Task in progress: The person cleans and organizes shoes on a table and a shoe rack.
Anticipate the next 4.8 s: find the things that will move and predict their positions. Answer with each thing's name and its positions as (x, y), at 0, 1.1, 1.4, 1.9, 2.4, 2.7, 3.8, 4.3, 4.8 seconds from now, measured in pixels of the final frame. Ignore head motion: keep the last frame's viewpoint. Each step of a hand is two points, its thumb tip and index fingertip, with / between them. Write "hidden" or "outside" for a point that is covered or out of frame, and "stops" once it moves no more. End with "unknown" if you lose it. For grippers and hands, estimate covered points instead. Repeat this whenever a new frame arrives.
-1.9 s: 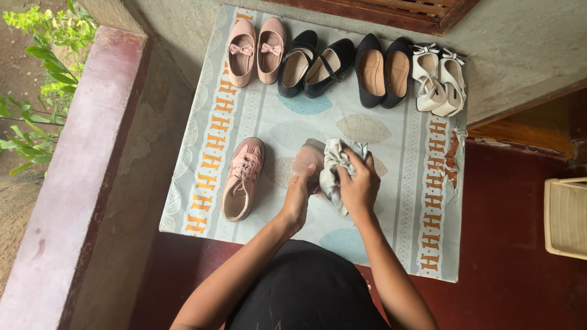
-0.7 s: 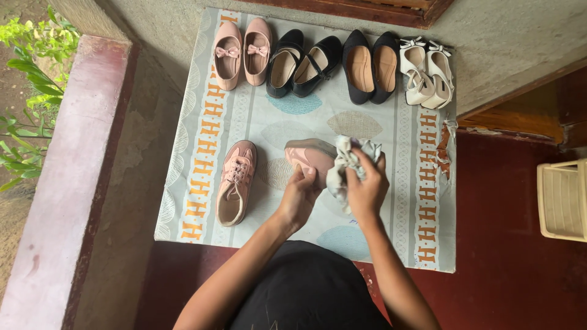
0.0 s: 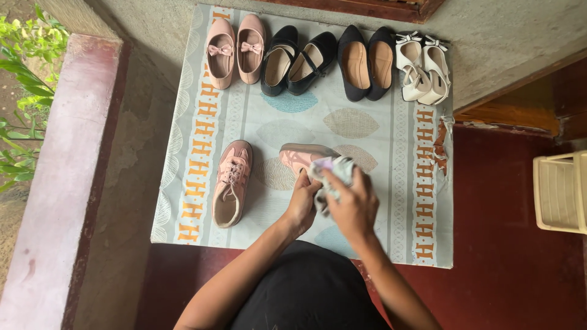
pink lace-up sneaker: (307, 161) (293, 161) (295, 163) (289, 164) (290, 165) (289, 167) (302, 160) (311, 160) (307, 162)
crumpled pale cleaning cloth: (330, 178) (324, 184) (325, 199) (314, 177) (314, 181) (312, 198) (322, 195) (328, 192) (334, 210)
left hand: (321, 179)/(324, 168) (310, 183)/(307, 185) (308, 187)/(314, 183) (305, 188)/(313, 176) (306, 189)/(310, 178) (303, 189)/(309, 188) (303, 171)/(308, 178) (307, 173)/(308, 177) (308, 167)/(305, 172)
right hand: (329, 190)/(327, 168) (324, 197)/(323, 174) (324, 205)/(322, 185) (312, 185)/(307, 164) (315, 182)/(310, 164) (311, 195)/(304, 179) (320, 191)/(319, 176) (326, 190)/(325, 175) (332, 207)/(325, 193)

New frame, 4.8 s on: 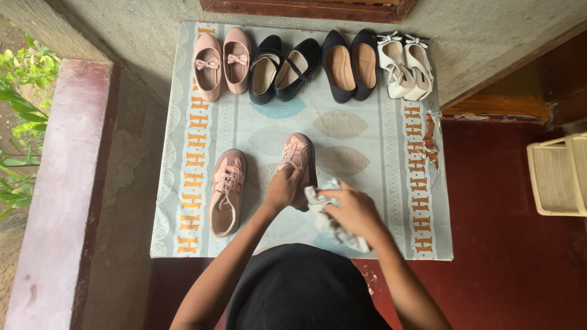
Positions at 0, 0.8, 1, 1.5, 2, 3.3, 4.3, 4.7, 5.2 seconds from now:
pink lace-up sneaker: (298, 165) (303, 171) (301, 171) (309, 158) stops
pink lace-up sneaker: (227, 192) (227, 192) (227, 192) (225, 189) (227, 186) (300, 172) (303, 175) (294, 167) (291, 170)
crumpled pale cleaning cloth: (327, 209) (354, 221) (345, 218) (307, 218) (279, 221) (319, 176) (338, 153) (330, 160) (344, 146)
left hand: (300, 169)/(298, 174) (310, 200)/(311, 192) (312, 201)/(310, 199) (236, 212)/(224, 207) (237, 186)/(243, 191) (291, 176)/(305, 173) (294, 173)/(306, 171) (297, 171)/(303, 177) (299, 175)/(302, 170)
right hand: (325, 206)/(318, 194) (355, 204)/(353, 192) (344, 203)/(341, 190) (304, 203)/(299, 192) (272, 210)/(265, 198) (319, 190)/(318, 168) (338, 158)/(339, 134) (330, 173)/(325, 148) (344, 155)/(342, 133)

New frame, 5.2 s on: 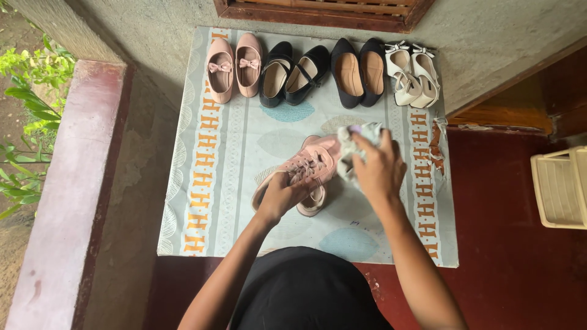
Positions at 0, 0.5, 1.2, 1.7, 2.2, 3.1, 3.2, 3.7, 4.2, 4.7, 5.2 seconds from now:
pink lace-up sneaker: (301, 171) (299, 172) (304, 174) (301, 161) (296, 163) (290, 167) (288, 169) (286, 168) (291, 167) (286, 168) (278, 170)
crumpled pale cleaning cloth: (353, 149) (352, 154) (333, 165) (316, 183) (306, 185) (301, 199) (299, 196) (294, 194) (297, 192) (296, 198) (297, 202)
left hand: (308, 176)/(311, 172) (307, 178)/(311, 176) (300, 166)/(309, 166) (294, 165)/(307, 163) (286, 169)/(297, 168) (283, 168)/(298, 170) (281, 171)/(294, 173) (268, 169)/(281, 178) (276, 171)/(296, 172) (278, 169)/(289, 175) (273, 169)/(283, 170)
right hand: (353, 158)/(351, 137) (353, 159)/(351, 138) (336, 174)/(336, 151) (317, 197)/(312, 174) (309, 201)/(301, 178) (307, 210)/(290, 190) (306, 208)/(289, 191) (301, 202)/(281, 188) (305, 205)/(285, 188) (301, 213)/(284, 199) (301, 216)/(287, 200)

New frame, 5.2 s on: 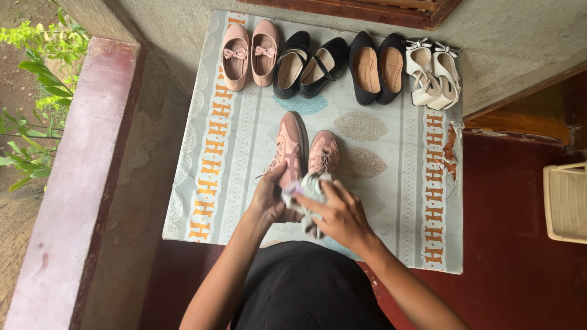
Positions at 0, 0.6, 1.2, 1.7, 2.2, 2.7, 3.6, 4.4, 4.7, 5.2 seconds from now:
pink lace-up sneaker: (289, 163) (300, 178) (286, 171) (279, 175) (276, 172) (264, 166) (265, 162) (270, 160) (273, 166) (272, 165)
crumpled pale cleaning cloth: (307, 198) (319, 164) (308, 187) (289, 205) (284, 197) (296, 212) (294, 193) (301, 207) (317, 203) (320, 207)
left hand: (284, 162)/(294, 164) (289, 170)/(302, 169) (277, 165)/(288, 165) (273, 173)/(285, 177) (269, 176)/(281, 176) (264, 160)/(269, 159) (268, 161)/(270, 158) (280, 164)/(279, 161) (286, 182)/(282, 174) (273, 197)/(271, 189)
right hand: (311, 212)/(298, 196) (324, 178)/(314, 155) (311, 198)/(303, 182) (291, 211)/(276, 202) (288, 203)/(275, 189) (301, 214)/(290, 204) (295, 199)/(290, 184) (301, 204)/(295, 189) (316, 198)/(313, 183) (320, 202)/(317, 185)

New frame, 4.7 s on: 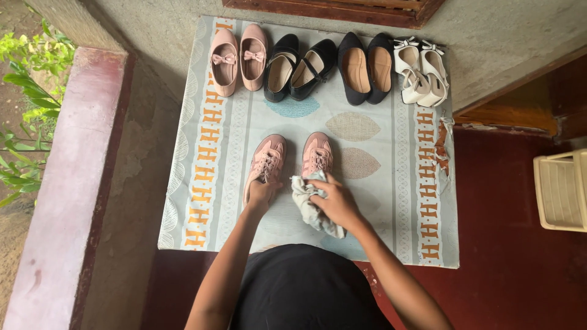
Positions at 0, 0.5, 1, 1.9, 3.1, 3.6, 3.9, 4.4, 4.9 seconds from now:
pink lace-up sneaker: (266, 169) (265, 168) (271, 168) (277, 165) (278, 167) (275, 167) (273, 161) (275, 167) (279, 163)
crumpled pale cleaning cloth: (310, 204) (313, 208) (299, 192) (311, 171) (293, 186) (307, 173) (296, 171) (293, 175) (295, 190)
left hand: (280, 184)/(276, 176) (267, 200)/(265, 192) (275, 171)/(274, 178) (282, 161)/(282, 164) (274, 159)/(283, 161) (268, 158)/(279, 157) (281, 164)/(284, 161) (271, 159)/(284, 158) (270, 152)/(283, 158)
right hand: (310, 199)/(306, 184) (313, 202)/(309, 186) (302, 194)/(296, 174) (312, 182)/(311, 156) (294, 205)/(288, 178) (309, 180)/(311, 158) (295, 184)/(296, 158) (294, 192)/(291, 162) (292, 202)/(284, 179)

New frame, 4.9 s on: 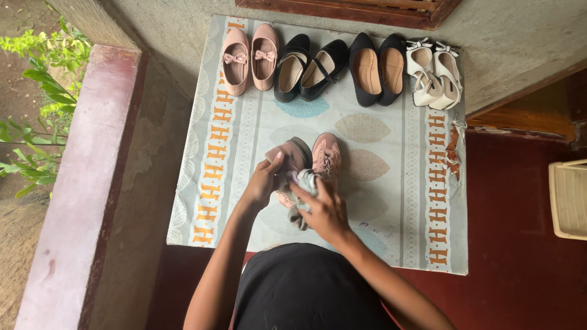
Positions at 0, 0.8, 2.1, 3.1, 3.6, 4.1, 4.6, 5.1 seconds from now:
pink lace-up sneaker: (288, 165) (285, 173) (294, 183) (291, 179) (291, 185) (292, 174) (274, 164) (278, 178)
crumpled pale cleaning cloth: (303, 192) (308, 170) (314, 181) (311, 195) (309, 191) (315, 186) (314, 181) (319, 176)
left hand: (279, 154)/(291, 160) (278, 149)/(289, 156) (298, 180)/(293, 174) (288, 149)/(284, 142) (291, 154)/(286, 147) (292, 151)/(288, 143) (278, 161)/(281, 162) (272, 170)/(282, 176)
right hand: (300, 204)/(293, 182) (307, 182)/(305, 158) (314, 181)/(316, 161) (314, 205)/(297, 194) (313, 200)/(295, 193) (313, 198)/(296, 193) (318, 196)/(301, 183) (321, 189)/(312, 164)

